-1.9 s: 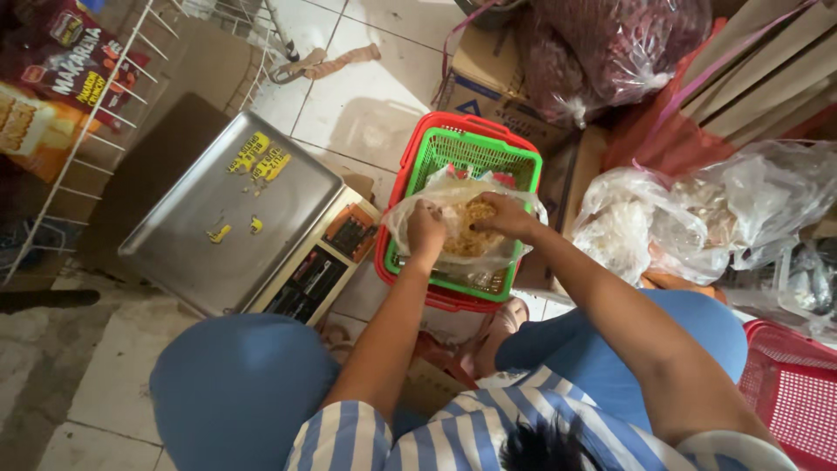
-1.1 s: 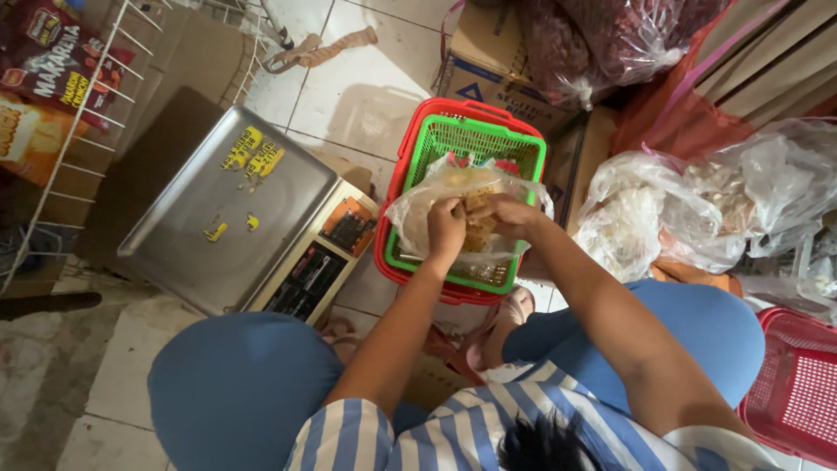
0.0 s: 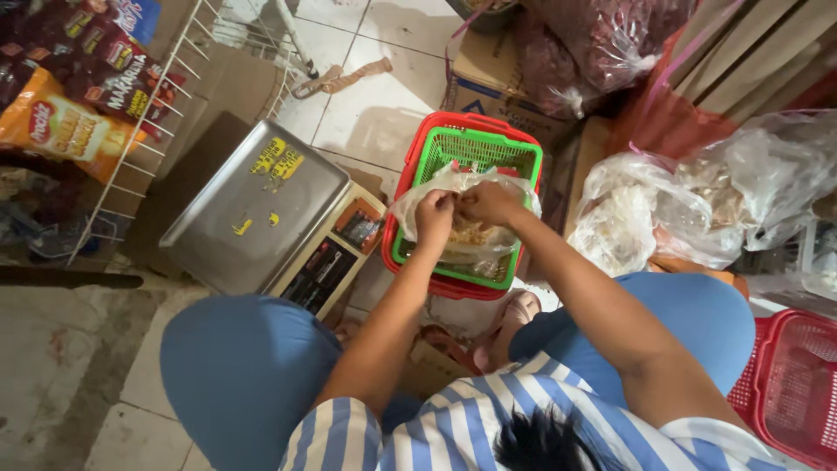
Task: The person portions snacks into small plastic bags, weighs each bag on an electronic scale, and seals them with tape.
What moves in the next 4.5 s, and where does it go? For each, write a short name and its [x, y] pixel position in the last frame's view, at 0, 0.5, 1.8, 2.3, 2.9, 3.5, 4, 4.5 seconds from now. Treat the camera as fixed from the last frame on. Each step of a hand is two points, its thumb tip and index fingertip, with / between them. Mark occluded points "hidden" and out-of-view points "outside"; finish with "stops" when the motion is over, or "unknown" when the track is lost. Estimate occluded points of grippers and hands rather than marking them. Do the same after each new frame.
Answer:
small clear plastic snack bag: [460, 213] [452, 211] [440, 209] [449, 209] [477, 209] [478, 211] [472, 203] [464, 196]
left hand: [452, 197]/[453, 195] [441, 205]/[438, 200] [420, 195]/[420, 196] [433, 197]/[430, 198] [468, 199]/[467, 198] [470, 197]/[470, 196] [460, 185]/[462, 184] [446, 166]/[444, 164]
right hand: [461, 206]/[462, 207] [462, 198]/[467, 193] [475, 247]/[465, 226] [478, 230]/[473, 214] [477, 215]/[473, 210] [479, 198]/[472, 199] [484, 190]/[478, 183] [483, 176]/[483, 169]

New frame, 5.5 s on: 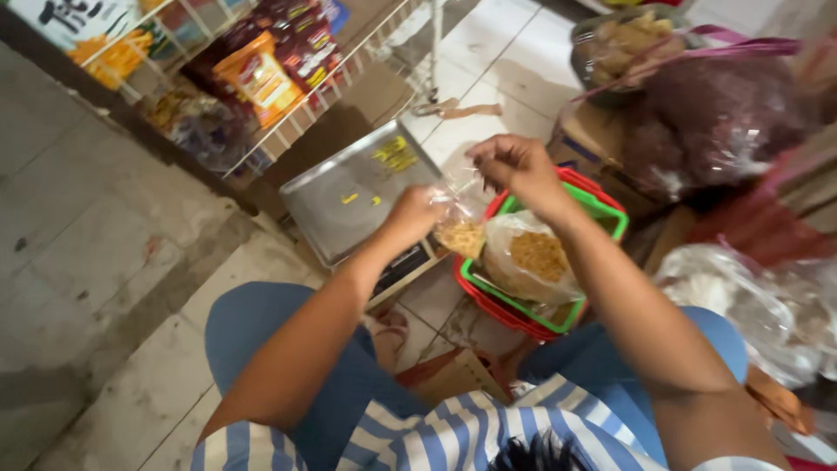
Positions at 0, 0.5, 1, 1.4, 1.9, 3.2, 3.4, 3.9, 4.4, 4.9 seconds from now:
small clear plastic snack bag: [460, 220] [342, 190] [339, 183] [348, 185] [383, 186] [345, 211] [337, 198] [342, 195] [341, 188] [326, 189]
electronic scale with steel tray: [373, 207] [373, 207] [373, 207] [373, 207] [373, 207] [373, 207] [373, 207] [373, 207] [350, 200] [353, 196]
nested green and red plastic baskets: [543, 254] [543, 254] [543, 254] [543, 254] [543, 254] [557, 228] [568, 231] stops
left hand: [449, 201]/[453, 199] [341, 187]/[339, 189] [337, 184]/[338, 188] [344, 182]/[339, 190] [382, 193]/[380, 184] [322, 197]/[322, 200] [323, 190]/[324, 197] [321, 191]/[323, 196] [317, 189]/[321, 194] [306, 193]/[311, 197]
right hand: [482, 166]/[475, 160] [443, 178]/[445, 177] [421, 171]/[417, 175] [421, 173]/[417, 179] [435, 167]/[433, 164] [498, 281]/[499, 276] [459, 241]/[466, 239] [450, 196]/[438, 217] [442, 183]/[445, 187] [445, 191]/[457, 197]

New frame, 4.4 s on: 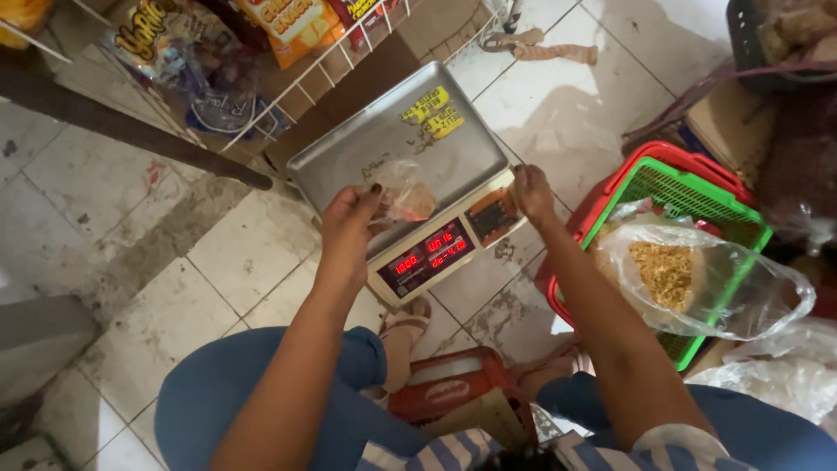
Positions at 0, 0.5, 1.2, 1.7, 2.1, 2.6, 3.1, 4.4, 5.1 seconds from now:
small clear plastic snack bag: [405, 192] [385, 188] [380, 199] [380, 207] [386, 210] [392, 205] [395, 198] [384, 209] [382, 205]
electronic scale with steel tray: [408, 181] [413, 177] [415, 203] [412, 226] [412, 226] [412, 226] [421, 201] [416, 217] [416, 217]
left hand: [375, 190]/[378, 196] [360, 191]/[365, 195] [360, 194]/[364, 201] [364, 202]/[365, 210] [373, 203]/[374, 207] [378, 199]/[378, 206] [378, 201]/[379, 204] [368, 195]/[369, 196] [359, 188]/[363, 193]
right hand: [519, 168]/[520, 169] [519, 175]/[532, 183] [533, 225]/[538, 225] [520, 275]/[521, 274] [511, 262]/[498, 262] [513, 255]/[503, 259] [530, 195]/[522, 217] [525, 268]/[534, 247] [501, 311]/[487, 276]

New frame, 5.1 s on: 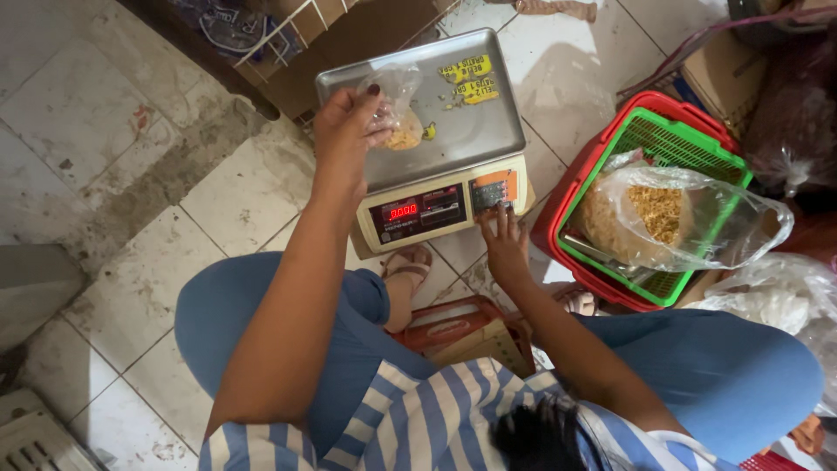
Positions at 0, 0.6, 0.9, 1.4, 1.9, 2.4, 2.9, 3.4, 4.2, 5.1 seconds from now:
small clear plastic snack bag: [396, 113] [409, 125] [412, 123] [419, 123] [419, 126] [421, 131] [442, 141] [462, 119] [423, 125] [611, 185]
large clear plastic bag of yellow snacks: [651, 217] [651, 217] [651, 217] [651, 217] [651, 217] [651, 217] [651, 217] [651, 217] [651, 217] [628, 205]
left hand: [375, 92]/[377, 99] [389, 102]/[389, 111] [397, 103]/[399, 113] [402, 104]/[401, 115] [403, 108]/[403, 118] [406, 109]/[405, 118] [441, 126]/[440, 130] [441, 127]/[442, 121] [400, 200]/[387, 164] [599, 145]/[589, 147]
right hand: [496, 250]/[483, 215] [500, 243]/[504, 204] [495, 240]/[493, 205] [494, 245]/[482, 208] [493, 245]/[487, 203] [495, 243]/[494, 206] [498, 202]/[519, 169] [496, 116]/[496, 111] [526, 229]/[525, 195] [617, 224]/[631, 204]

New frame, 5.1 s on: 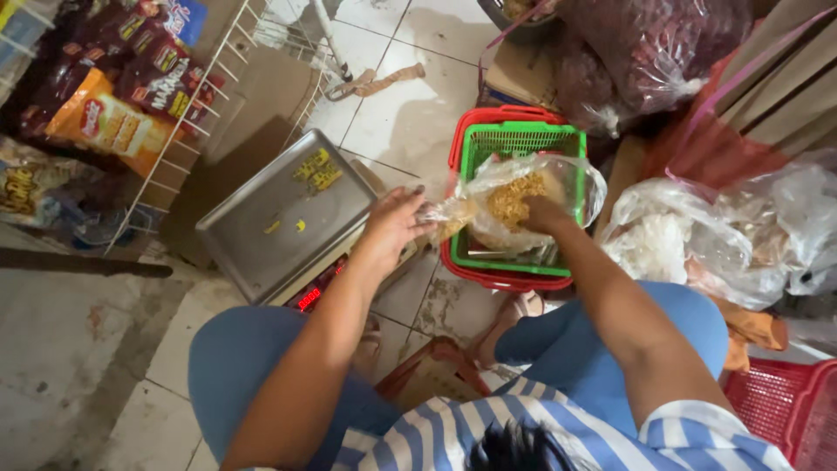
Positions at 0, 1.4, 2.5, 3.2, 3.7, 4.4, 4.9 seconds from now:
small clear plastic snack bag: [449, 216] [506, 218] [516, 255] [513, 246] [519, 251] [519, 260] [508, 250]
large clear plastic bag of yellow snacks: [517, 203] [507, 268] [499, 255] [506, 262] stops
nested green and red plastic baskets: [514, 199] [511, 243] [503, 240] stops
left hand: [418, 193]/[416, 197] [498, 196]/[497, 202] [513, 241]/[512, 252] [495, 233]/[490, 239] [503, 241]/[494, 238] [507, 257]/[504, 250] [496, 248]/[495, 244]
right hand: [517, 223]/[519, 201] [521, 259]/[524, 256] [519, 256]/[511, 232] [531, 262]/[530, 247] [531, 248]/[524, 239] [522, 248]/[515, 245] [515, 260]/[516, 228]

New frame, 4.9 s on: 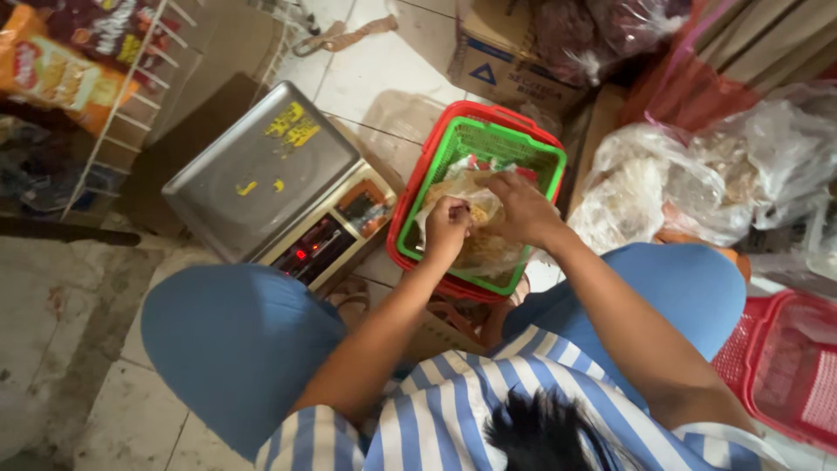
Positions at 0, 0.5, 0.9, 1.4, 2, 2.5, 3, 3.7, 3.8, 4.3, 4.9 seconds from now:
small clear plastic snack bag: [479, 212] [357, 204] [275, 169] [280, 177] [280, 177] [337, 197] [423, 187] [466, 192] [479, 196] [474, 212] [485, 218]
left hand: [467, 210]/[467, 207] [319, 179]/[321, 175] [291, 196]/[283, 190] [295, 210]/[282, 207] [317, 213]/[295, 199] [292, 158]/[296, 165] [399, 180]/[397, 178] [451, 176]/[449, 177] [465, 181]/[462, 183] [460, 202]/[455, 207] [474, 215]/[474, 208]
right hand: [486, 222]/[487, 189] [344, 169]/[344, 163] [323, 195]/[310, 186] [359, 200]/[350, 188] [488, 245]/[485, 240] [451, 247]/[449, 213] [458, 242]/[444, 213] [481, 223]/[478, 210] [488, 220]/[483, 207] [502, 212]/[496, 200] [483, 215]/[481, 209]

